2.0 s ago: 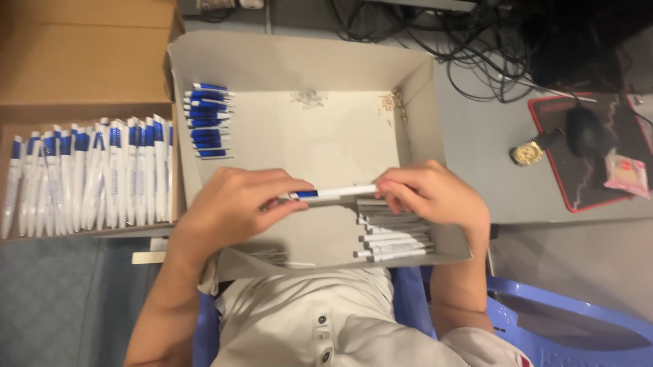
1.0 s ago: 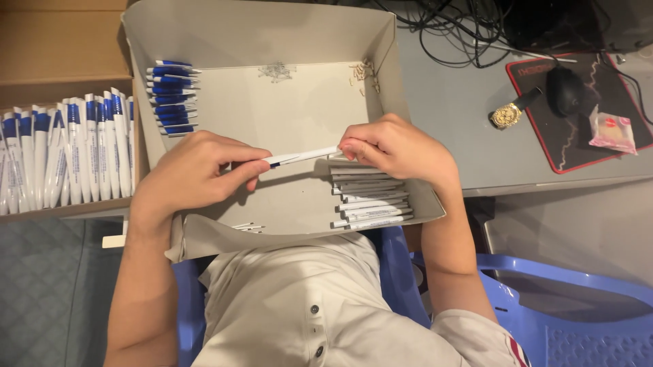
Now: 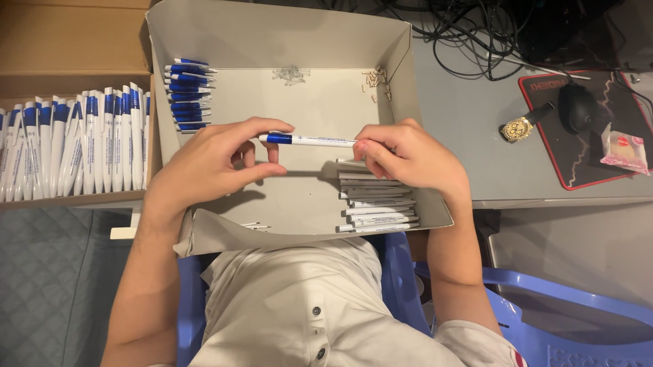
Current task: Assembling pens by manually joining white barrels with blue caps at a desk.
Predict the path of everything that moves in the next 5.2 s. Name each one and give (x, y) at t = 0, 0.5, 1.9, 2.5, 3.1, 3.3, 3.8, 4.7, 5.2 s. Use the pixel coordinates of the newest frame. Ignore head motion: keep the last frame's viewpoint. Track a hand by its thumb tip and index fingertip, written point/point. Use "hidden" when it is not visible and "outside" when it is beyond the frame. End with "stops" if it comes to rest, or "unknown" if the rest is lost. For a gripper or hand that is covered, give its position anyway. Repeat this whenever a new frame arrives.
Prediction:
white pen barrel: (332, 142) (330, 151) (325, 147) (334, 156) (333, 152) (333, 151) (331, 138) (319, 142) (308, 147)
blue pen cap with white clip: (278, 139) (276, 154) (274, 148) (285, 159) (285, 159) (284, 159) (285, 141) (268, 147) (254, 152)
left hand: (279, 172)/(287, 131) (277, 164)/(287, 150) (278, 150)/(273, 157) (284, 163)/(300, 147) (284, 165)/(291, 161) (287, 163)/(281, 170) (283, 147)/(294, 133) (273, 150)/(251, 169) (254, 153)/(244, 170)
right hand: (361, 142)/(358, 163) (359, 144)/(370, 170) (351, 142)/(355, 162) (351, 151)/(362, 168) (348, 146)/(359, 163) (348, 144)/(360, 161) (342, 143)/(326, 144) (358, 143)/(344, 130) (350, 144)/(338, 144)

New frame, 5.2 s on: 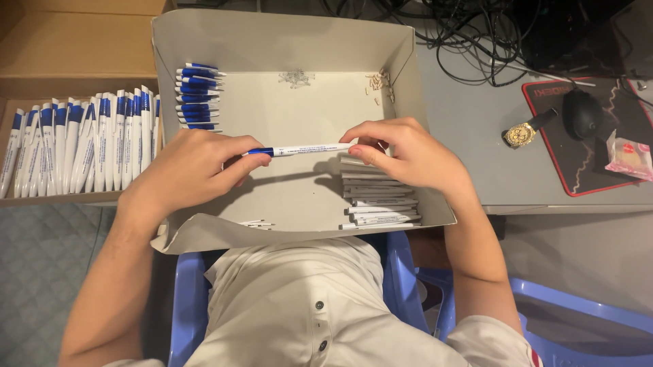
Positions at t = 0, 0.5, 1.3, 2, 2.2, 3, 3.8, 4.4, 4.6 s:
white pen barrel: (313, 149) (329, 154) (337, 155) (336, 154) (337, 154) (339, 155) stops
blue pen cap with white clip: (260, 152) (273, 157) (286, 161) (285, 161) (287, 159) stops
left hand: (261, 153)/(251, 169) (277, 159)/(280, 170) (276, 166)/(285, 155) (277, 172)/(283, 153) (275, 167)/(283, 156) (278, 171)/(284, 151) (278, 169)/(287, 158) (278, 169)/(287, 157) (276, 162)/(286, 161)
right hand: (355, 146)/(342, 146) (365, 159)/(353, 153) (370, 144)/(379, 169) (371, 145)/(374, 164) (370, 144)/(377, 167) (369, 145)/(378, 169) (371, 148)/(371, 162) (370, 146)/(378, 169) (370, 153)/(366, 156)

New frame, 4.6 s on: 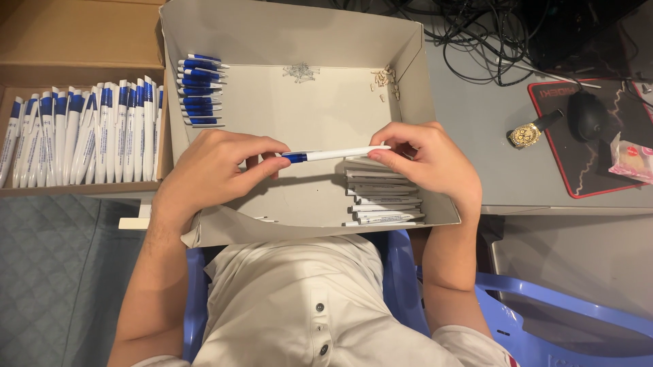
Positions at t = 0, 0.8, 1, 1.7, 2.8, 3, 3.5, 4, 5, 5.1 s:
white pen barrel: (347, 153) (345, 154) (345, 153) (347, 155) (348, 154) (346, 156) (346, 157) (348, 158) (354, 142) (355, 138)
blue pen cap with white clip: (294, 157) (291, 159) (292, 156) (292, 159) (293, 159) (292, 158) (290, 155) (290, 156) (281, 138) (278, 136)
left hand: (279, 158)/(289, 158) (281, 160)/(290, 157) (285, 170)/(293, 147) (282, 164)/(292, 153) (285, 173)/(294, 151) (283, 169)/(294, 153) (281, 158)/(293, 155) (281, 158)/(294, 152) (268, 149)/(278, 135) (269, 148)/(276, 132)

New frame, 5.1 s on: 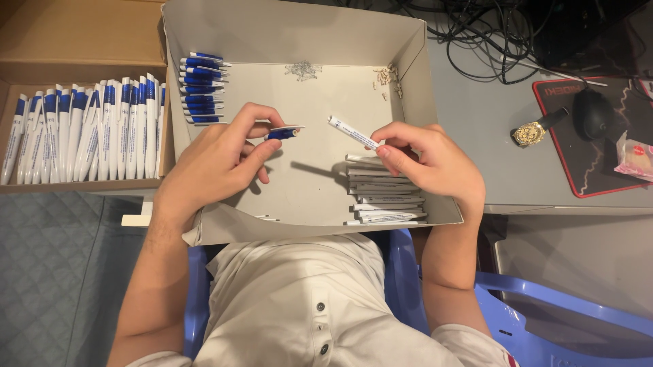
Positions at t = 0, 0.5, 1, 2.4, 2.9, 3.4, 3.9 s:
white pen barrel: (357, 136) (362, 131) (356, 148) (354, 149) (352, 149) (351, 149) (356, 157)
blue pen cap with white clip: (281, 134) (268, 130) (327, 62) (252, 177) hidden hidden hidden
left hand: (271, 145)/(278, 129) (260, 138)/(264, 120) (320, 66)/(319, 58) (236, 171)/(241, 170) (172, 55)/(181, 70) (187, 55)/(194, 70) (317, 152)/(295, 157)
right hand: (383, 148)/(364, 149) (384, 146)/(378, 149) (378, 158)/(373, 157) (383, 153)/(372, 156) (375, 159)/(372, 156) (375, 158)/(371, 156) (377, 159)/(366, 157)

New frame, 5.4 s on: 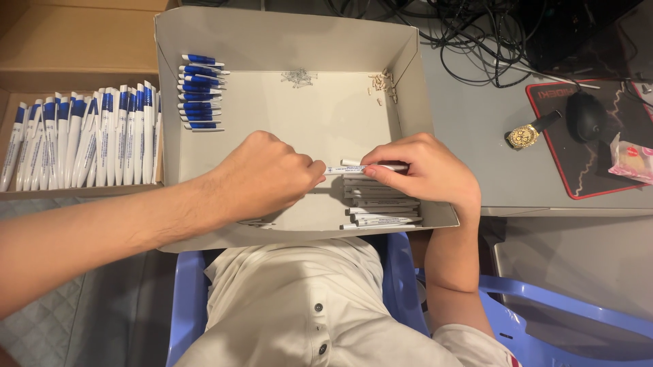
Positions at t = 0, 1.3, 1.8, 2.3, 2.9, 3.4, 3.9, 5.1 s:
thin white ink refill: hidden (304, 179) (282, 175) (279, 166) (296, 168) (298, 179) (294, 177) hidden
small metal spring: hidden hidden (305, 173) (304, 163) (322, 166) (328, 177) (327, 176) hidden
left hand: (299, 171)/(295, 176) (259, 184)/(255, 190) (240, 174)/(235, 179) (235, 168)/(221, 175) (247, 174)/(235, 179) (253, 182)/(241, 187) (250, 179)/(238, 186) (185, 185)/(188, 195)
right hand: (368, 165)/(360, 171) (366, 164)/(353, 166) (370, 162)/(360, 163) (393, 208)/(388, 209) (371, 199)/(375, 189) (348, 172)/(347, 177) (342, 173)/(343, 174) (329, 61)/(331, 70)

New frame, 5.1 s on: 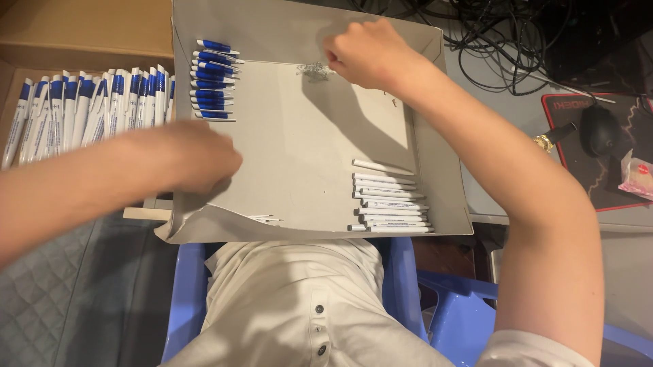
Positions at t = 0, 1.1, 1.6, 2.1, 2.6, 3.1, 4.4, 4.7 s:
white pen with blue cap: (17, 122) hidden hidden (145, 46) (329, 167) (340, 175) stops
right hand: (346, 55)/(347, 64) (370, 59)/(367, 70) (397, 102)/(396, 111) (390, 156)/(374, 168) (359, 173)/(356, 175) (366, 181)/(365, 182) (381, 170)/(383, 180) (382, 168)/(374, 174)

